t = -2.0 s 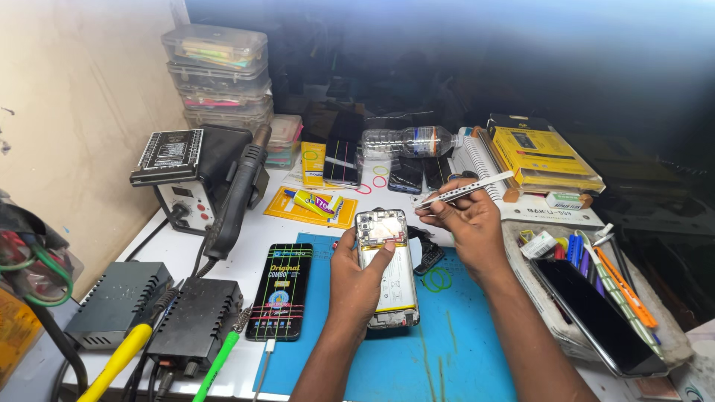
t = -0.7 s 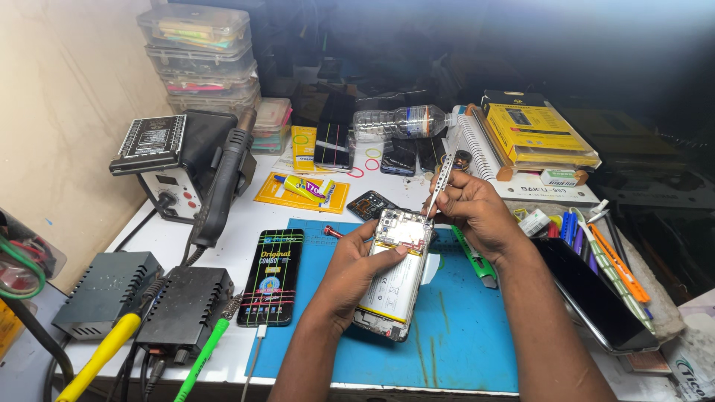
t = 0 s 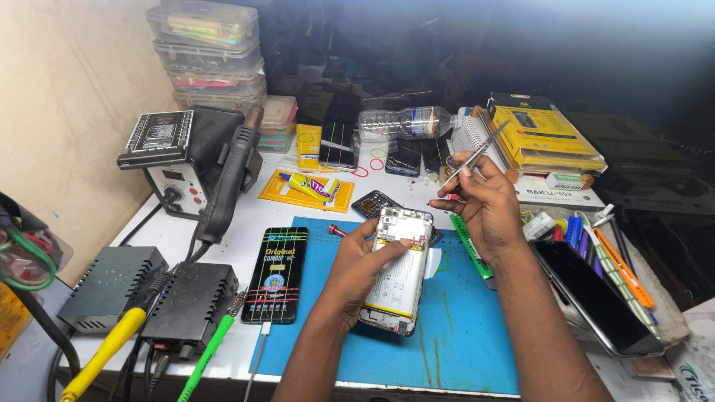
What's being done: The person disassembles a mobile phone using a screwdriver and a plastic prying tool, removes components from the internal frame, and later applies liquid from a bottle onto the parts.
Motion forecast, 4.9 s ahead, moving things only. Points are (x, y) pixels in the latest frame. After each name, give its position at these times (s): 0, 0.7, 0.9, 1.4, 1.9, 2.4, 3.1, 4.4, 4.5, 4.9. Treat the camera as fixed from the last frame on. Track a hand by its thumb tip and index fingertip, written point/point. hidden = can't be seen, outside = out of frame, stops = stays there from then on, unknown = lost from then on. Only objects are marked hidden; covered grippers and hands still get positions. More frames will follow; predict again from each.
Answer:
opened phone with exposed battery: (397, 270) (384, 260) (387, 254) (378, 247) (366, 247) (363, 252) (356, 278) (349, 292) (347, 287) (369, 303)
metal tweezers: (474, 156) (478, 159) (471, 171) (457, 193) (457, 192) (466, 265) (464, 267) hidden hidden hidden
red precision screwdriver: (337, 232) (337, 232) (337, 232) (337, 232) (337, 232) (337, 232) (337, 232) (448, 207) (452, 206) (454, 212)
left hand: (409, 242)/(405, 229) (390, 227)/(392, 218) (390, 225)/(383, 210) (377, 221)/(367, 207) (360, 220)/(342, 207) (355, 224)/(344, 218) (332, 249)/(345, 247) (335, 273)/(334, 262) (338, 269)/(336, 258) (363, 280)/(351, 264)
right hand: (466, 171)/(456, 160) (460, 169)/(456, 162) (442, 179)/(450, 168) (425, 194)/(438, 184) (451, 214)/(467, 185) (459, 284)/(471, 256) (451, 305)/(456, 303) (439, 219)/(442, 198) (440, 214)/(447, 199) (433, 216)/(458, 189)

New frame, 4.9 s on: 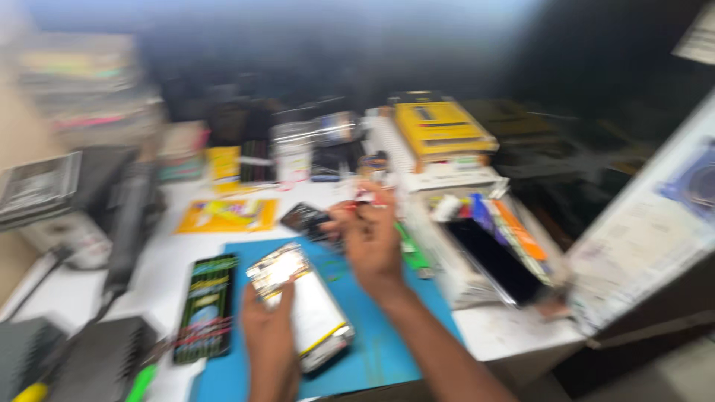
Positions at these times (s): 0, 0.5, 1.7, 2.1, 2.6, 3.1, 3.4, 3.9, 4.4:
opened phone with exposed battery: (301, 306) (307, 311) (301, 313) (301, 315) (301, 314) (299, 317) (301, 315) (303, 318) (301, 339)
red precision screwdriver: (353, 205) (324, 232) (310, 238) (311, 239) (312, 239) (307, 241) (310, 240) (310, 245) (353, 213)
left hand: (291, 285)/(278, 272) (300, 280)/(292, 274) (292, 284)/(283, 272) (292, 283)/(283, 272) (291, 284)/(282, 273) (287, 286)/(279, 273) (289, 284)/(281, 276) (291, 289)/(283, 280) (274, 311)/(274, 295)
right hand: (340, 212)/(359, 183) (323, 233)/(347, 208) (305, 250)/(325, 208) (313, 248)/(325, 212) (306, 254)/(328, 209) (304, 258)/(324, 211) (305, 256)/(327, 210) (315, 254)/(323, 216) (342, 226)/(375, 190)

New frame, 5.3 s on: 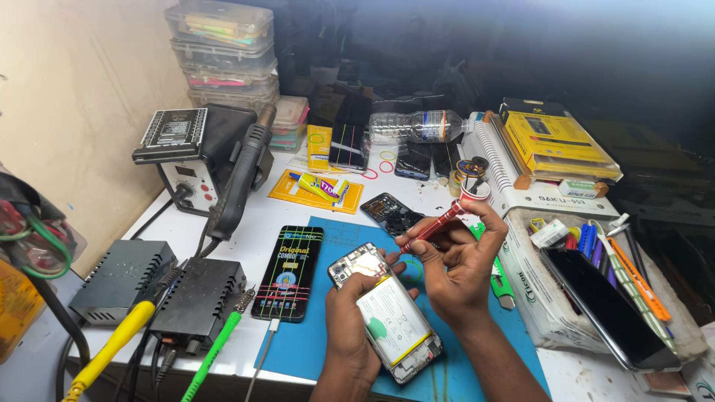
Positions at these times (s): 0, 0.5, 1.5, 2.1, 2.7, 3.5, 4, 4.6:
opened phone with exposed battery: (385, 313) (387, 315) (385, 322) stops
red precision screwdriver: (433, 227) (420, 233) (407, 235) stops
left hand: (370, 276)/(387, 253) (374, 280)/(391, 265) (353, 260)/(388, 265) (352, 259)/(392, 268) (346, 259)/(387, 268) (348, 259)/(389, 268) (345, 259)/(385, 268) (347, 259)/(392, 267)
right hand: (416, 241)/(458, 204) (405, 248)/(441, 212) (390, 260)/(422, 212) (405, 255)/(420, 216) (395, 259)/(425, 215) (403, 258)/(420, 215) (391, 261)/(421, 212) (395, 259)/(417, 217)

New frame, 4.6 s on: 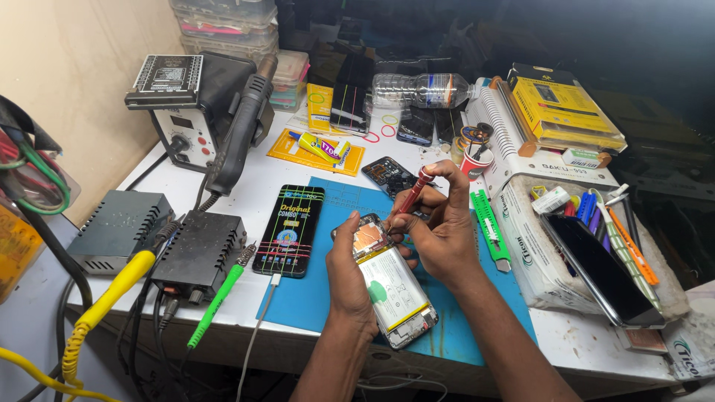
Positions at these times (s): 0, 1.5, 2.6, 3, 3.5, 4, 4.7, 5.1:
left hand: (350, 214)/(395, 224) (346, 216)/(383, 222) (344, 214)/(389, 222) (343, 214)/(394, 218) (348, 215)/(386, 222) (304, 220)/(385, 218) stops

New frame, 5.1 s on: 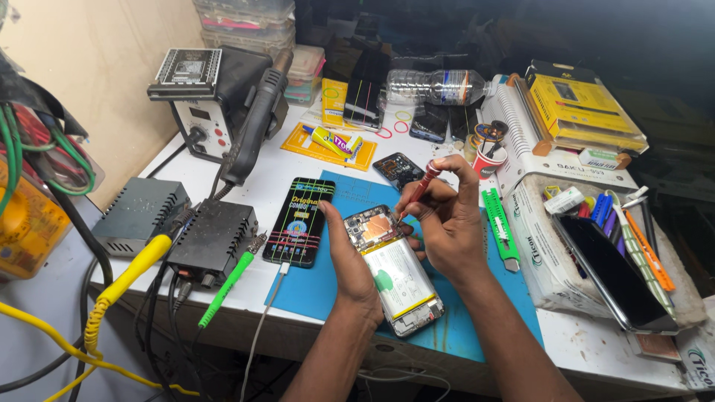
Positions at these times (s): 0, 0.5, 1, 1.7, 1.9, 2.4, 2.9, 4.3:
red precision screwdriver: (418, 192) (424, 188) (428, 189) (425, 190) (430, 189) (426, 191) (426, 188) (444, 180)
right hand: (408, 206)/(432, 166) (415, 199)/(443, 163) (430, 193)/(453, 167) (432, 193)/(449, 167) (432, 192)/(454, 165) (429, 194)/(450, 168) (429, 194)/(452, 164) (439, 184)/(475, 153)

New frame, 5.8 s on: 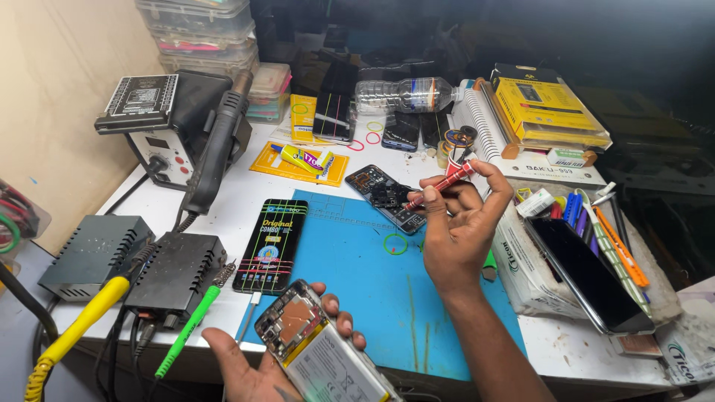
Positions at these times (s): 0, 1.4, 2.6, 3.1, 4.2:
opened phone with exposed battery: (326, 357) (381, 300) (382, 302) (383, 304) (372, 286)
red precision screwdriver: (440, 185) (389, 213) (383, 217) (380, 219) (348, 199)
left hand: (194, 330)/(316, 284) (330, 236)/(387, 234) (333, 238)/(387, 236) (333, 238)/(384, 239) (318, 231)/(361, 221)
right hand: (429, 189)/(471, 162) (378, 221)/(413, 186) (376, 225)/(407, 192) (375, 226)/(403, 192) (332, 222)/(360, 170)

